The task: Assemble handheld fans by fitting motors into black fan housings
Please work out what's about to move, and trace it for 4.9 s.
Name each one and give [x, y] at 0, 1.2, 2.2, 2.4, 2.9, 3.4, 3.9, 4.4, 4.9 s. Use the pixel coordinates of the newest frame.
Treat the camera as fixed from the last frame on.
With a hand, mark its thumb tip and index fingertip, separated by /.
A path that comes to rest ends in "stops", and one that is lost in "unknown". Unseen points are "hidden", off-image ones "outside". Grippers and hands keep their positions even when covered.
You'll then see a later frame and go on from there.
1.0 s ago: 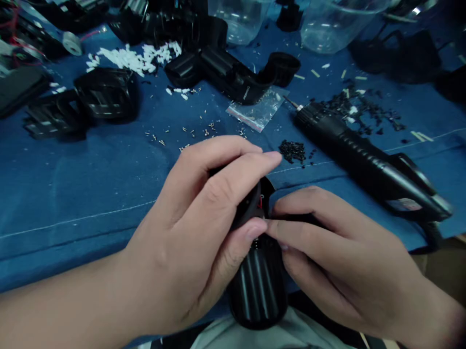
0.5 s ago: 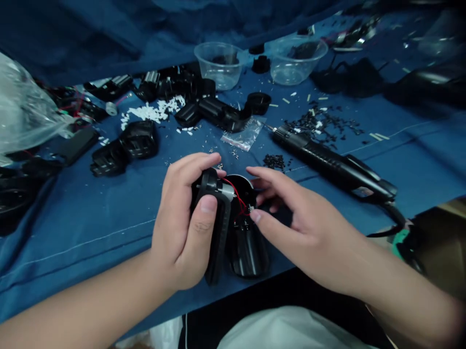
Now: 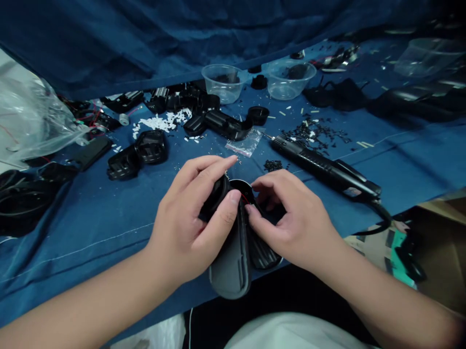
black handheld fan body: [239, 233] [225, 233] [237, 238] [241, 235] [232, 248] [239, 264] [238, 255] [236, 250] [238, 242]
left hand: [230, 193]/[235, 162] [224, 178]/[229, 173] [234, 198]/[231, 190] [236, 199]/[232, 188] [232, 199]/[230, 195] [232, 205]/[232, 196] [217, 210]/[223, 199] [229, 228]/[222, 206] [247, 246]/[242, 189]
right hand: [252, 207]/[251, 192] [247, 214]/[231, 202] [248, 214]/[237, 218] [255, 202]/[237, 184] [249, 223]/[231, 199] [248, 207]/[221, 187] [261, 195]/[225, 185] [248, 207]/[224, 186] [247, 212]/[222, 192]

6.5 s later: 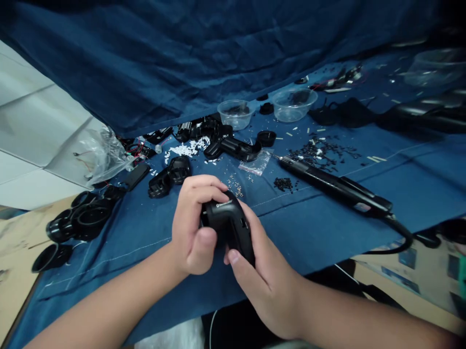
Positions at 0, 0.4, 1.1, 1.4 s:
black handheld fan body: [233, 225] [221, 237] [216, 244] [420, 321]
left hand: [216, 235]/[230, 202] [191, 197]/[224, 218] unknown
right hand: [230, 248]/[231, 200] [221, 263]/[221, 209] [216, 282]/[218, 211] outside/[341, 221]

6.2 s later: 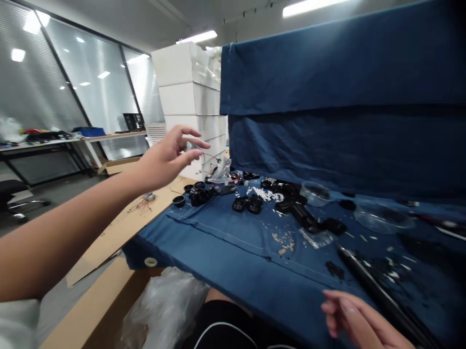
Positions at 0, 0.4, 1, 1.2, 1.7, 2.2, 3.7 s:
small silver motor with red and black wires: [194, 148] [357, 330] [358, 324] [337, 312] [334, 312] hidden [341, 322]
left hand: [198, 153]/[199, 138] outside/[414, 324] [281, 211]/[278, 204] [279, 213]/[275, 206] [278, 214]/[275, 207] [279, 215]/[276, 206] [295, 296]/[297, 304]

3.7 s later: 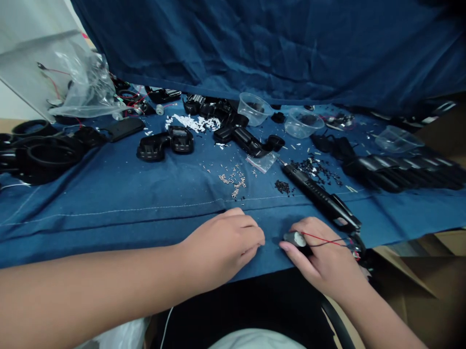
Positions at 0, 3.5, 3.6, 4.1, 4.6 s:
small silver motor with red and black wires: [295, 238] [292, 232] [307, 226] hidden hidden
round black fan head housing: hidden [4, 128] [55, 86] hidden hidden
left hand: [259, 245]/[262, 252] [69, 147]/[61, 151] unknown
right hand: [281, 242]/[289, 236] [289, 237]/[281, 215] [305, 233]/[299, 211] unknown

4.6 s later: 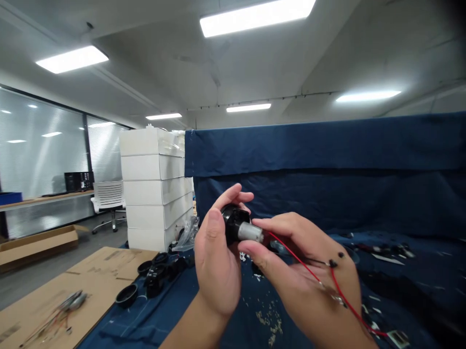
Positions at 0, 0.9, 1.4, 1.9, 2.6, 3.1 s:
small silver motor with red and black wires: [250, 233] [229, 227] hidden hidden hidden hidden
round black fan head housing: [233, 223] [226, 210] [245, 249] [248, 255] [206, 276] outside
left hand: [210, 206]/[236, 190] [226, 200]/[234, 195] [276, 255]/[268, 225] [274, 252]/[270, 228] [213, 293]/[220, 257] outside/[286, 341]
right hand: [244, 239]/[250, 227] [253, 233]/[243, 226] [251, 242]/[257, 259] [252, 241]/[248, 255] outside outside

